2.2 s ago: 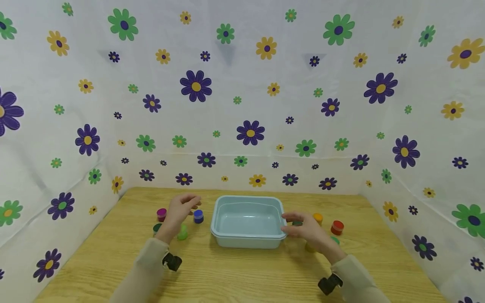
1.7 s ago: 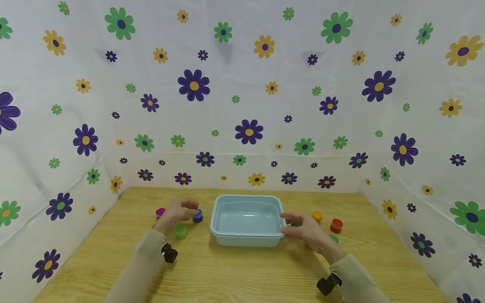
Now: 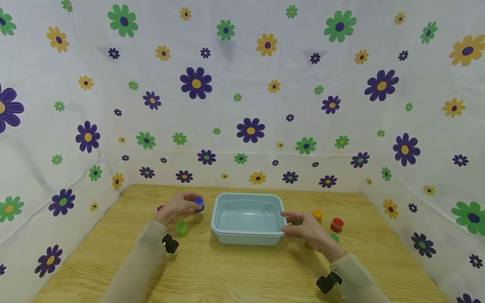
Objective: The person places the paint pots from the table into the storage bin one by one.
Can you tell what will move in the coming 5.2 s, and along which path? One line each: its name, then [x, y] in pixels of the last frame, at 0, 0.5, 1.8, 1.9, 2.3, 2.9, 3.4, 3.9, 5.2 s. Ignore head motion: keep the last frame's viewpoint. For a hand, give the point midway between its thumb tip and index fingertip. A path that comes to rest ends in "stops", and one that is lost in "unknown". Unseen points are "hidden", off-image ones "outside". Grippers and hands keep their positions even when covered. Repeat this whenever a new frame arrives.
blue paint pot: [199, 205] [204, 197] [241, 202] [244, 203] [255, 208] [264, 215] [265, 220] [267, 220] [269, 215]
left hand: [205, 201] [209, 194] [245, 198] [248, 200] [259, 205] [268, 212] [268, 219] [271, 217] [268, 211]

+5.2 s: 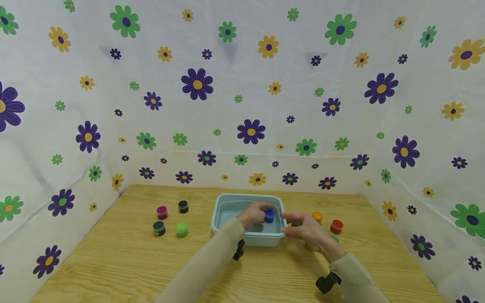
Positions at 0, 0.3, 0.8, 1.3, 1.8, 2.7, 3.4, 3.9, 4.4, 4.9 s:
light green paint pot: [182, 230] [182, 230] [182, 230] [182, 230] [182, 230] [182, 230] [182, 229] [185, 223] [197, 211] [209, 204]
left hand: [268, 212] [264, 210] [259, 207] [247, 204] [222, 202] [194, 220] [188, 228] [192, 220] [204, 209] [216, 201]

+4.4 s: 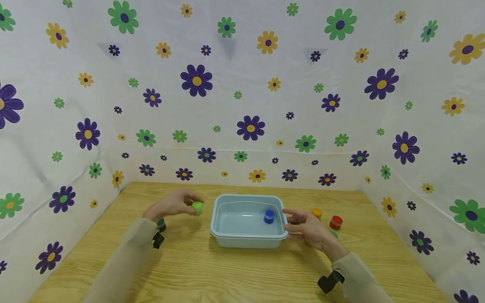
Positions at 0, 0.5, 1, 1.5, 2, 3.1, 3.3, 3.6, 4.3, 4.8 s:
light green paint pot: [197, 208] [209, 200] [226, 203] [241, 212] [254, 220] [267, 225] stops
left hand: [204, 206] [215, 198] [231, 201] [246, 209] [259, 217] [271, 221] stops

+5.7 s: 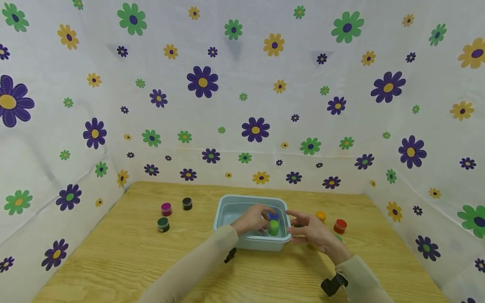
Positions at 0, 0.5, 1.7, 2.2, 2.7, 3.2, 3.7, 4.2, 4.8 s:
left hand: [273, 218] [264, 206] [224, 192] [209, 193] [197, 194] [191, 194] [192, 195] [193, 198] [194, 201]

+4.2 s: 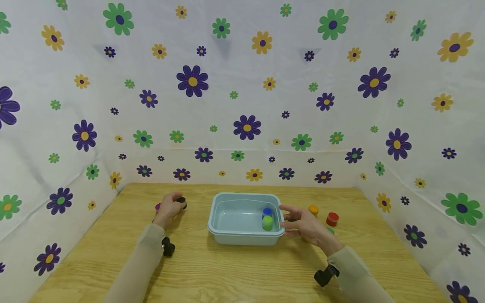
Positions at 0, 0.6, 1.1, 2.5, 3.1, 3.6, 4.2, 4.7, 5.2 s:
black paint pot: [181, 203] [183, 204] [184, 205] [204, 191] [222, 192] [236, 199] [247, 206] [250, 211] [253, 214]
left hand: [187, 197] [188, 200] [190, 203] [210, 188] [227, 190] [242, 196] [252, 202] [255, 210] [257, 212]

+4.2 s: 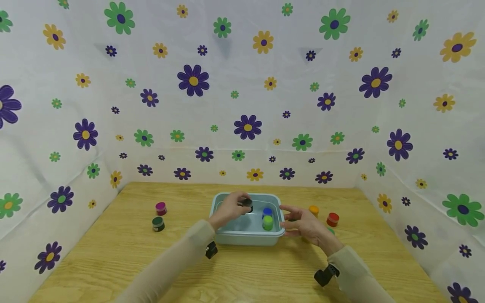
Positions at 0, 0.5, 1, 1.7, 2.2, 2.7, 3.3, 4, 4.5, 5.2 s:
black paint pot: [247, 205] [251, 211] [253, 214] [253, 217] [253, 217] [255, 215] stops
left hand: [252, 202] [256, 210] [258, 212] [256, 215] [256, 214] [258, 212] [257, 209] [259, 204] [256, 201] [230, 202]

